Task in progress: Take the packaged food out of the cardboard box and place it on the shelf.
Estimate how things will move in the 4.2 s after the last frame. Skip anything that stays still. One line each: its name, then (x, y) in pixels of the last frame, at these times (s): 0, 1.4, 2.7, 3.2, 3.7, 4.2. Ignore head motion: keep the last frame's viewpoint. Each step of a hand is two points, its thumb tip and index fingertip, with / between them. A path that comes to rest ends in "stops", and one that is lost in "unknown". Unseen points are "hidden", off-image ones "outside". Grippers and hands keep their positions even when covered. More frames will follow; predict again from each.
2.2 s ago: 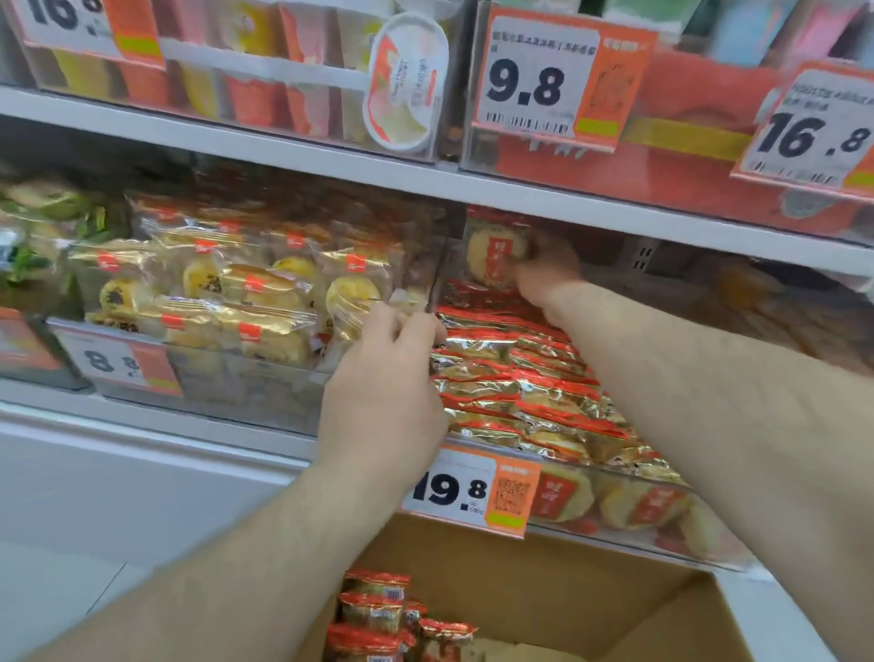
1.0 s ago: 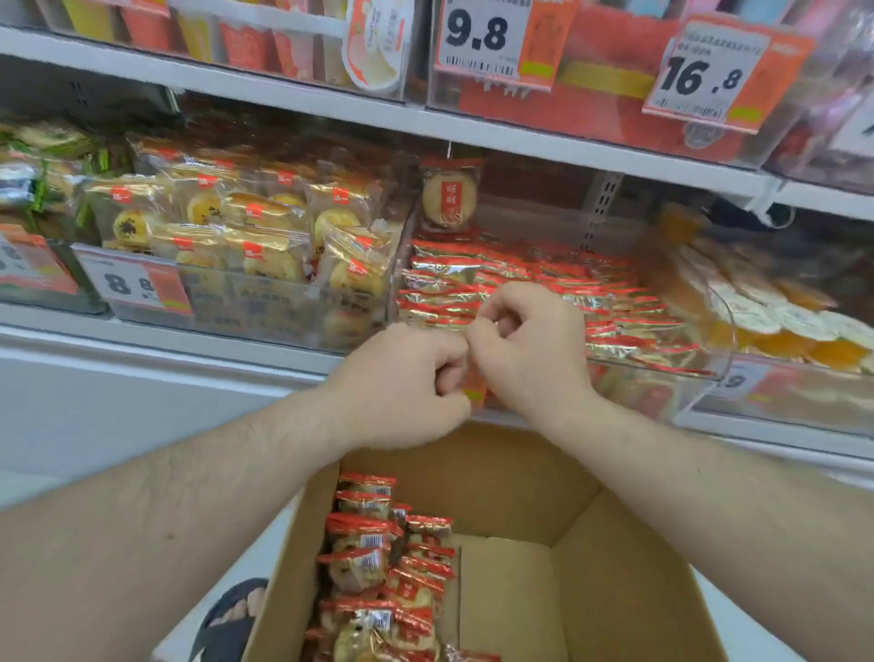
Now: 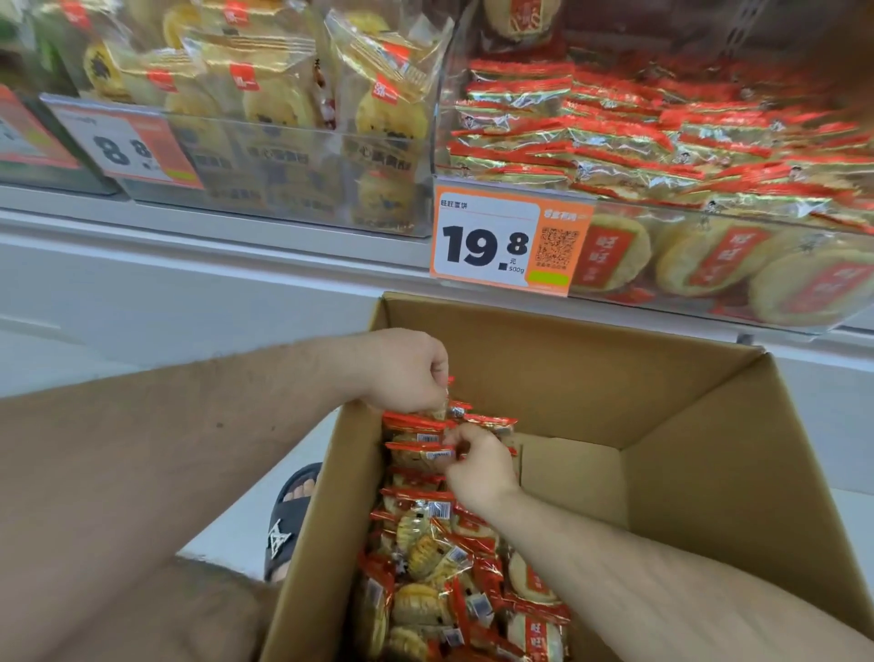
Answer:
red-trimmed rice cracker packet: (421, 459) (446, 382) (434, 401) (645, 372) (722, 317) (738, 281)
red-trimmed rice cracker packet: hidden (480, 440) (522, 423) (555, 447) (556, 379) (557, 306)
left hand: (440, 396)/(444, 395) (421, 405)/(466, 362) (440, 388)/(469, 371) (614, 300)/(586, 314) (692, 384)/(630, 246) (668, 192)/(651, 196)
right hand: (437, 456)/(441, 447) (508, 439)/(508, 440) (552, 449)/(573, 457) (645, 455)/(689, 467) (651, 324)/(691, 283) (696, 285)/(714, 258)

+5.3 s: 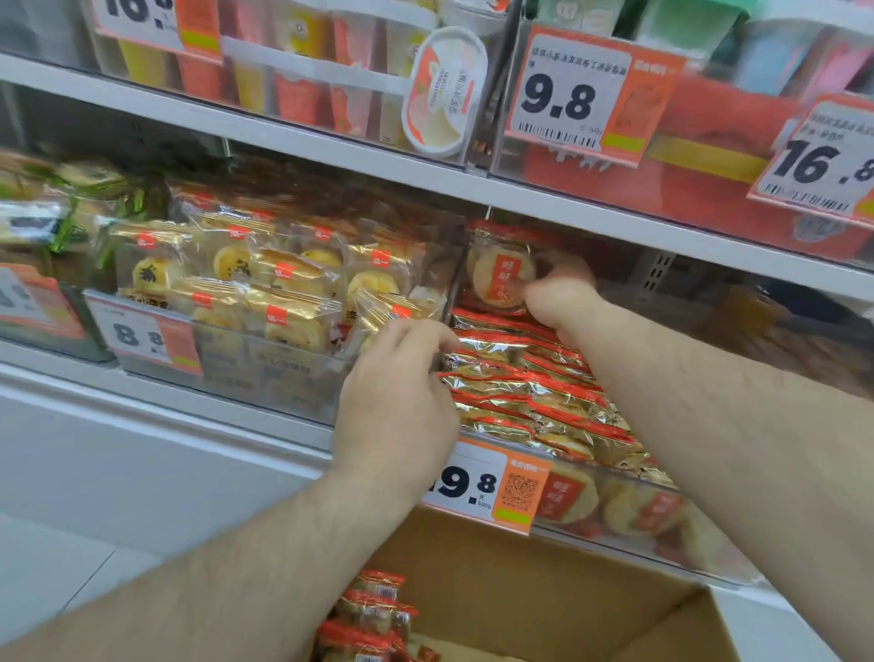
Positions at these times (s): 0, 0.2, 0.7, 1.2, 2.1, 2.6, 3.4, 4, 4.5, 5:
red-trimmed rice cracker packet: hidden hidden hidden outside outside outside (374, 622) (377, 637) outside hidden
red-trimmed rice cracker packet: hidden hidden hidden hidden hidden hidden outside outside outside (589, 644)
left hand: (427, 367)/(455, 337) (427, 368)/(454, 346) (431, 368)/(460, 345) (507, 544)/(513, 559) (386, 609)/(396, 597) (411, 636)/(409, 621) (358, 635)/(408, 557) (348, 639)/(415, 568) outside/(584, 585) outside/(614, 523)
right hand: (503, 274)/(525, 259) (501, 278)/(525, 282) (512, 298)/(511, 296) (543, 453)/(540, 457) (415, 656)/outside outside outside/(437, 661) outside outside outside/(706, 589)

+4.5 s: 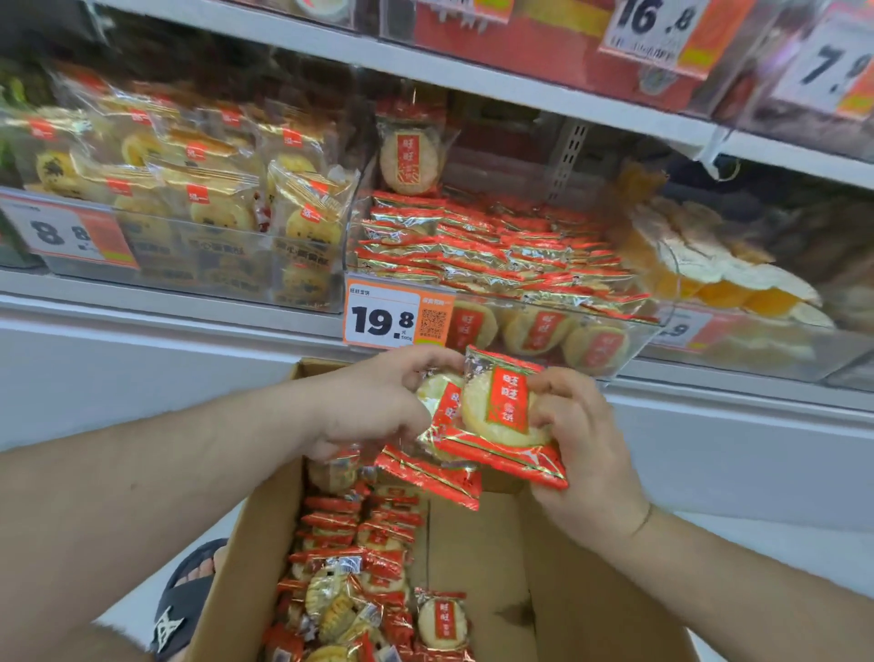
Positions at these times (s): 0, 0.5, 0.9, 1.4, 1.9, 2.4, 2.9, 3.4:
red-trimmed rice cracker packet: (503, 410) (471, 391) (479, 379) (464, 156) (417, 155) (407, 164) (412, 162) (412, 155)
left hand: (422, 444)/(475, 370) (461, 412)/(486, 313) (471, 392)/(469, 262) (402, 283)/(383, 215) (402, 290)/(368, 208) (410, 288)/(376, 210) (400, 285)/(370, 210) (395, 289)/(372, 212)
right hand: (516, 438)/(530, 406) (540, 406)/(545, 344) (486, 401)/(476, 363) (460, 175)/(482, 138) (420, 164)/(456, 128) (417, 170)/(426, 175) (420, 159)/(439, 176) (434, 147)/(445, 159)

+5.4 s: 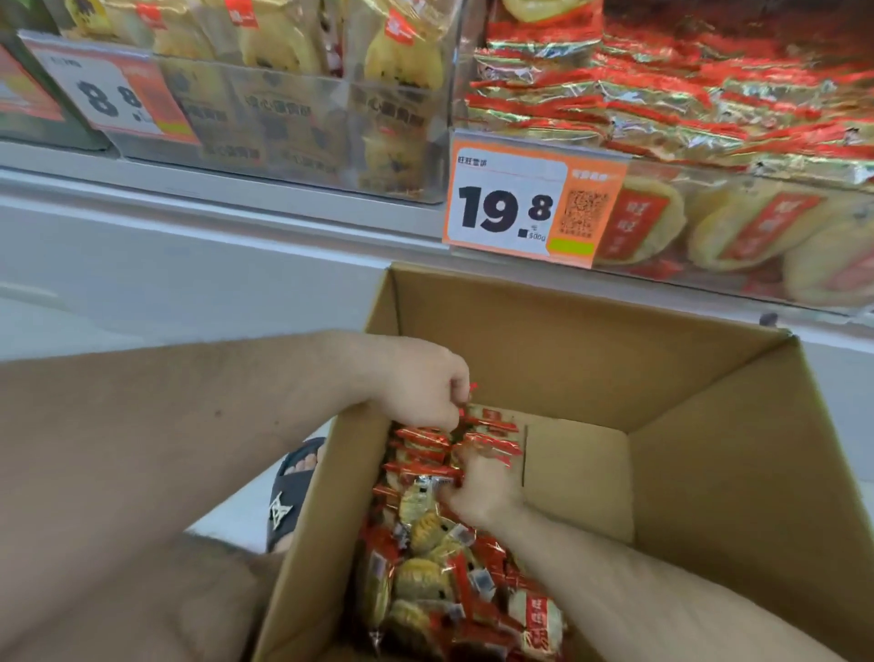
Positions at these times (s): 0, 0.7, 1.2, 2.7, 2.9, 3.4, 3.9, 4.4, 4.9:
red-trimmed rice cracker packet: (423, 491) (450, 389) (433, 376) hidden hidden hidden hidden hidden hidden
red-trimmed rice cracker packet: (433, 534) (433, 534) (443, 524) (702, 300) (714, 282) outside outside outside outside
left hand: (451, 409)/(458, 397) (451, 369)/(468, 345) (420, 355)/(470, 334) (641, 309)/(753, 135) (649, 297)/(769, 57) (515, 84)/outside (519, 152)/(510, 41) (531, 149)/(519, 33) (526, 148)/(518, 32)
right hand: (439, 485)/(448, 470) (468, 426)/(473, 393) (459, 511)/(453, 506) (705, 294)/(651, 288) (703, 299)/(643, 286) outside outside outside outside

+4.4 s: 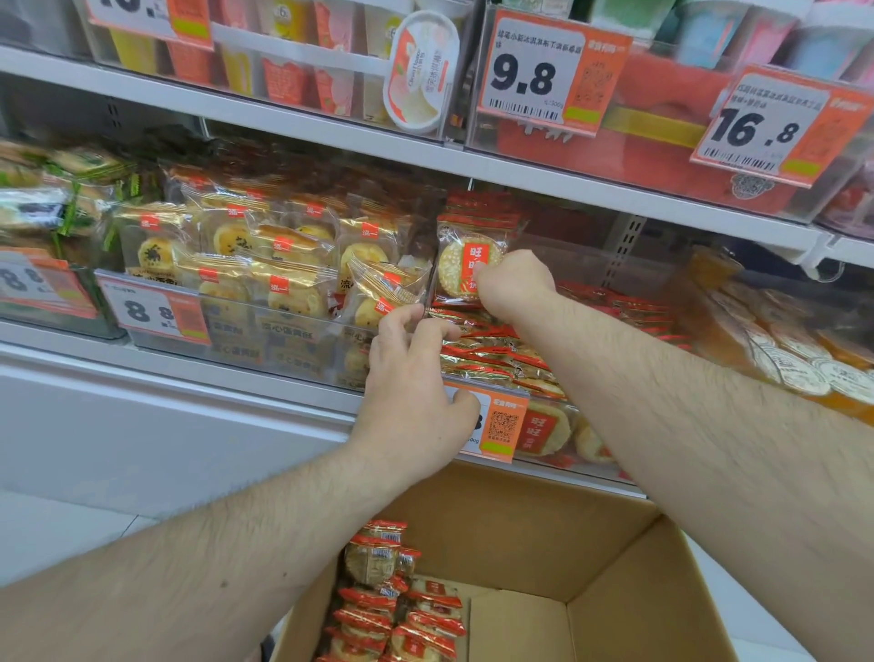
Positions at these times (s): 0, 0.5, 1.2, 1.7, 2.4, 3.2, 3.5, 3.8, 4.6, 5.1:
red-trimmed rice cracker packet: hidden hidden (446, 638) (434, 591) (420, 548) (402, 543) (420, 543) (494, 544) hidden hidden
red-trimmed rice cracker packet: hidden hidden hidden hidden hidden (450, 608) (526, 575) (577, 523) (567, 510) (620, 306)
left hand: (466, 386)/(457, 322) (463, 386)/(456, 322) (457, 580)/(468, 579) (416, 565)/(421, 556) (423, 531)/(425, 512) (372, 544)/(427, 500) (387, 543)/(450, 493) (453, 567)/(510, 486) (563, 554)/(580, 415) (444, 345)/(435, 297)
right hand: (477, 258)/(491, 273) (491, 264)/(506, 274) (486, 556)/(485, 571) (455, 606)/(458, 590) (440, 596)/(438, 552) (491, 599)/(482, 598) (574, 585)/(575, 593) (658, 582)/(662, 581) (597, 541)/(579, 486) (624, 320)/(625, 303)

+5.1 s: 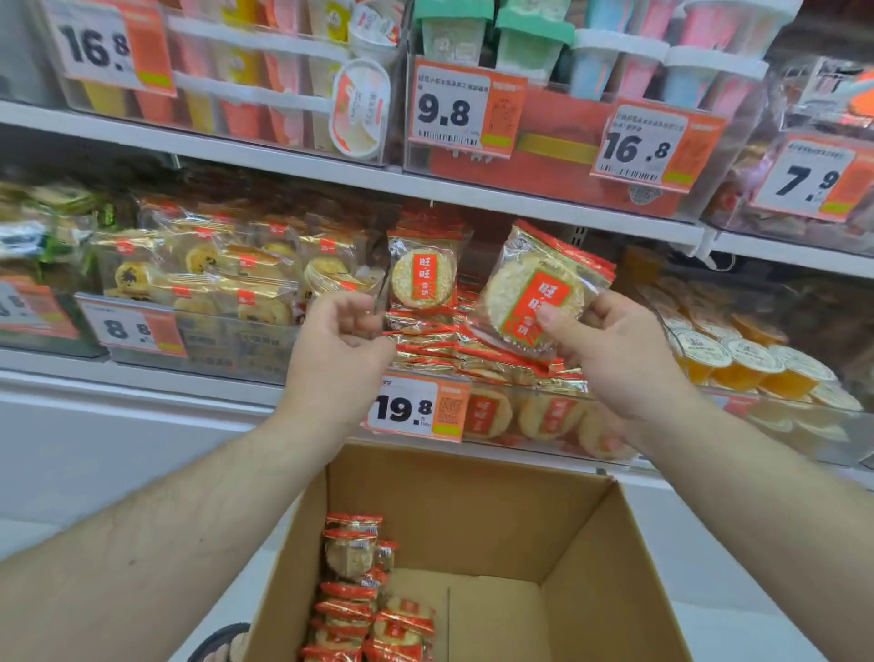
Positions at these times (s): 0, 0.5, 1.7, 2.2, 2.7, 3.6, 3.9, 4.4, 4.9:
red-trimmed rice cracker packet: (537, 300) (433, 275) (428, 287) stops
red-trimmed rice cracker packet: hidden hidden hidden (403, 618) (402, 614) (365, 549) (375, 546) (429, 543) (480, 539)
red-trimmed rice cracker packet: hidden hidden hidden hidden hidden (395, 634) (429, 620) (514, 502) (489, 466)
left hand: (390, 341)/(378, 300) (394, 357)/(381, 324) (409, 351)/(395, 320) (395, 562)/(401, 559) (389, 572)/(391, 570) (367, 541)/(390, 511) (394, 499)/(404, 508) (435, 448)/(456, 490) (498, 468)/(486, 413)
right hand: (534, 311)/(538, 296) (435, 272)/(444, 264) (443, 284)/(469, 281) (440, 559)/(436, 566) (427, 607)/(423, 602) (393, 644)/(405, 658) (452, 630)/(444, 633) (540, 558)/(566, 561) (520, 522)/(532, 510)

